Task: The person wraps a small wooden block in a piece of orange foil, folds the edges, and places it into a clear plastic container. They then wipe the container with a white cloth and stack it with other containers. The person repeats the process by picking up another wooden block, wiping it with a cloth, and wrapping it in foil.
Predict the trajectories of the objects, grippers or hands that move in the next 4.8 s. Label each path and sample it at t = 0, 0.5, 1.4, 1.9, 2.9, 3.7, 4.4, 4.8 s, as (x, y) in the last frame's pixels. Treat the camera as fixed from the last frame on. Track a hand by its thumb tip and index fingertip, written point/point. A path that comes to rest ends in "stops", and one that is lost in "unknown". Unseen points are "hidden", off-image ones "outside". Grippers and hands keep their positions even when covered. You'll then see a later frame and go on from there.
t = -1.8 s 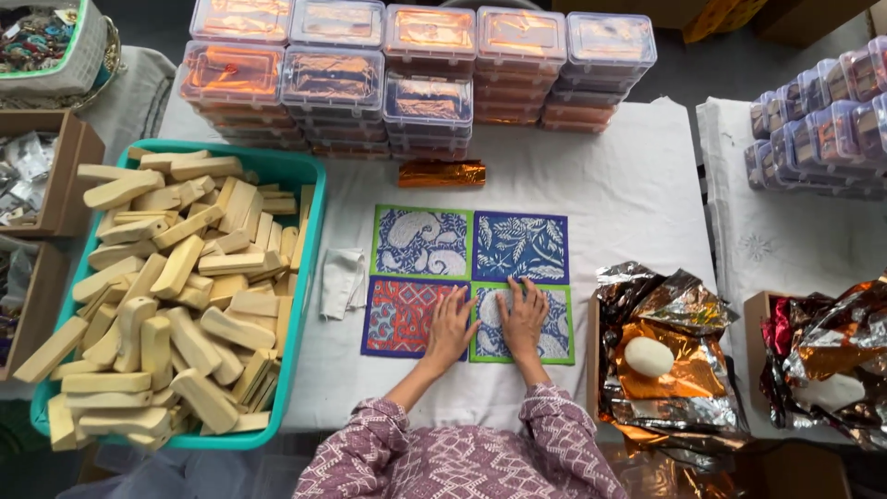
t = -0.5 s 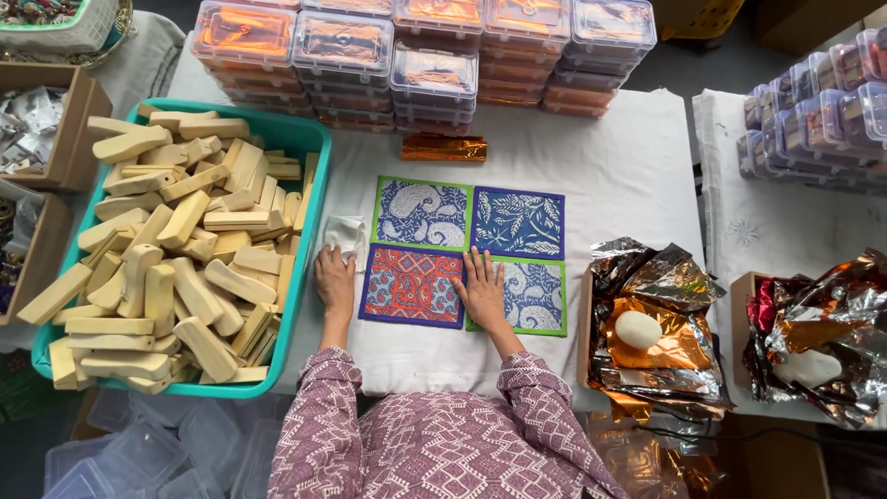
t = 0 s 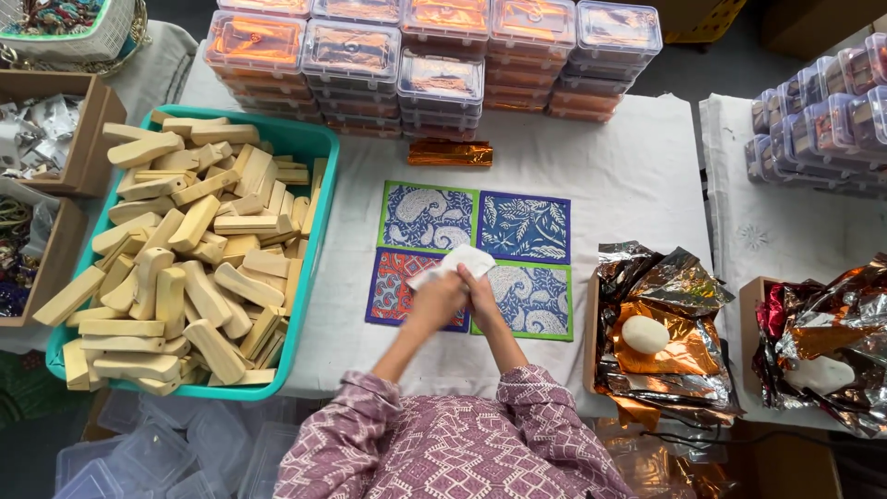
white cloth: (457, 265) (502, 266) (501, 266) (504, 268) (518, 262) (510, 275) (495, 267) (495, 275)
small pale wooden block: (245, 225) (245, 225) (257, 217) (312, 179) (471, 269) stops
small pale wooden block: hidden hidden hidden hidden (276, 218) (491, 272) (504, 283) (505, 284)
left hand: (463, 292)/(456, 286) (432, 293)/(433, 282) (266, 221)/(266, 202) (333, 185)/(315, 169) (294, 229)/(299, 216) (482, 281)/(471, 281) (508, 299)/(497, 278) (505, 310)/(498, 281)
right hand: (467, 267)/(465, 257) (488, 285)/(488, 254) (484, 287)/(485, 256) (485, 289)/(487, 256) (491, 283)/(497, 255) (518, 265)/(503, 259) (528, 256)/(521, 239) (520, 260)/(516, 252)

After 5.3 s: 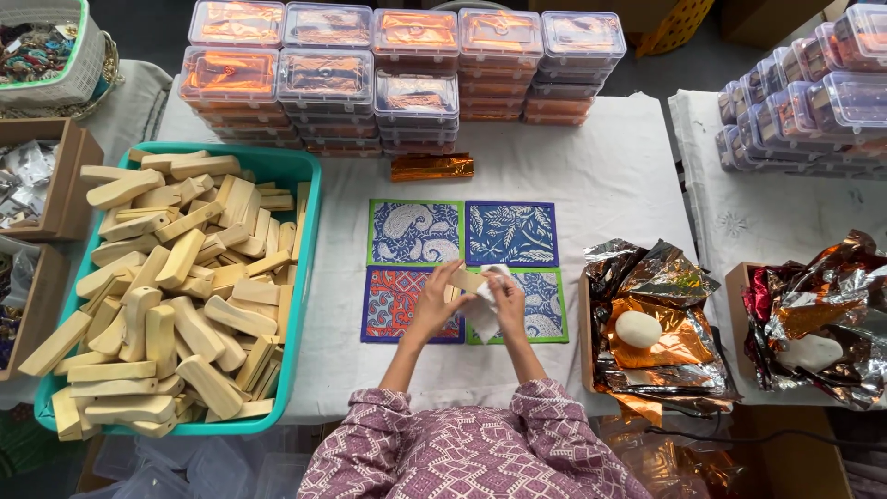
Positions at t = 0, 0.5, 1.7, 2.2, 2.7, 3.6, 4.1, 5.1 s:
white cloth: (491, 294) (476, 297) (520, 259) (506, 288) (493, 276) (506, 278) (497, 286) (483, 300)
small pale wooden block: (450, 292) (450, 292) (450, 292) (447, 270) (490, 285) (476, 285) (484, 299) (470, 273)
small pale wooden block: (468, 281) (494, 276) (498, 250) (476, 269) stops
left hand: (473, 301)/(460, 256) (492, 321)/(460, 262) (452, 289)/(433, 268) (452, 288)/(435, 266) (492, 320)/(478, 276) (465, 291)/(468, 275) (483, 314)/(460, 263) (462, 274)/(447, 254)
right hand: (491, 278)/(484, 273) (493, 276)/(490, 269) (505, 275)/(519, 252) (514, 278)/(511, 264) (507, 268)/(517, 258) (503, 275)/(498, 269) (504, 272)/(506, 265) (486, 283)/(479, 281)

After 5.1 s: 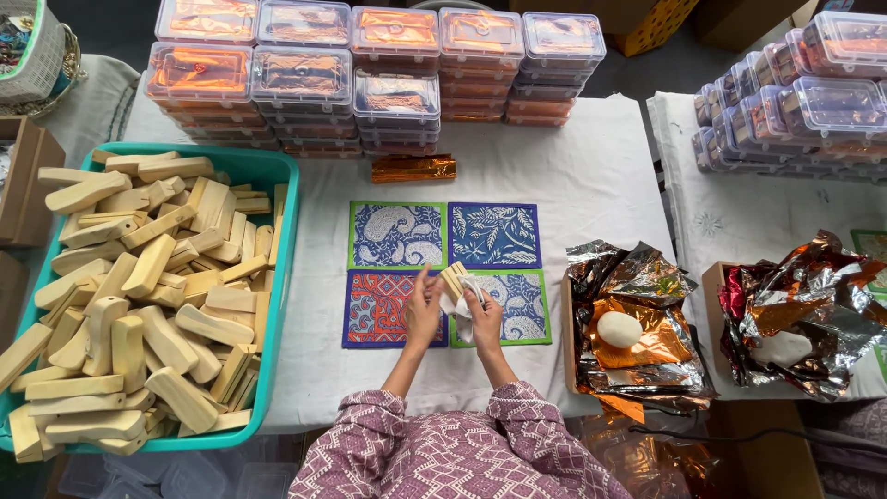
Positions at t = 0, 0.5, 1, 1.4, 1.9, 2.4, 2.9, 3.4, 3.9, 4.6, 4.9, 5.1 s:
white cloth: (467, 308) (492, 295) (453, 308) (473, 300) (481, 289) (457, 280) (313, 279) (316, 276) (313, 286) stops
small pale wooden block: (455, 284) (475, 299) (459, 286) (459, 281) (442, 279) (447, 284) (447, 284) (447, 284) (447, 284) (428, 279) (396, 277) (440, 278)
small pale wooden block: (463, 274) (463, 274) (463, 274) (463, 274) (463, 274) (464, 279) (466, 282) (467, 281) (467, 282) (469, 292) (485, 275) (449, 277)
left hand: (446, 283)/(430, 262) (450, 293)/(449, 287) (464, 311)/(432, 282) (451, 291)/(435, 278) (447, 294)/(433, 282) (459, 286)/(450, 276) (345, 304)/(333, 279) (315, 296)/(301, 277) (404, 294)/(396, 282) (427, 293)/(410, 274) (395, 288)/(387, 276) (441, 295)/(430, 278)
right hand: (469, 291)/(463, 289) (506, 281)/(498, 277) (471, 290)/(460, 287) (474, 295)/(474, 281) (484, 294)/(489, 280) (476, 295)/(467, 273) (471, 297)/(472, 284) (474, 299)/(472, 291) (467, 302)/(475, 275) (484, 301)/(485, 280) (492, 286)/(500, 268) (467, 287)/(469, 271)

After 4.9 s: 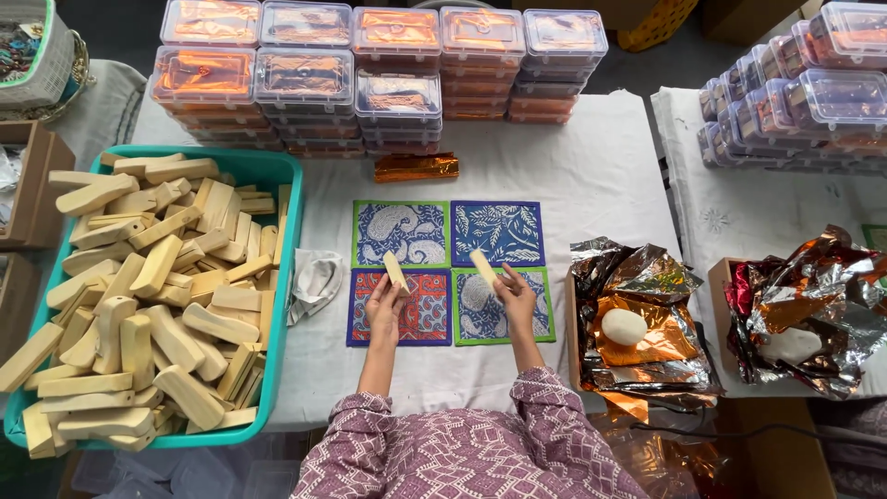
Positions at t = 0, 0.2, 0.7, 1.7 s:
small pale wooden block: (396, 273) (440, 273) (422, 271) (458, 266)
small pale wooden block: (485, 270) (449, 273) (497, 263) (467, 261)
left hand: (397, 284)/(388, 273) (443, 291)/(431, 274) (429, 284)/(409, 271) (460, 283)/(452, 251)
right hand: (493, 281)/(500, 263) (467, 282)/(470, 267) (494, 279)/(503, 265) (482, 293)/(492, 280)

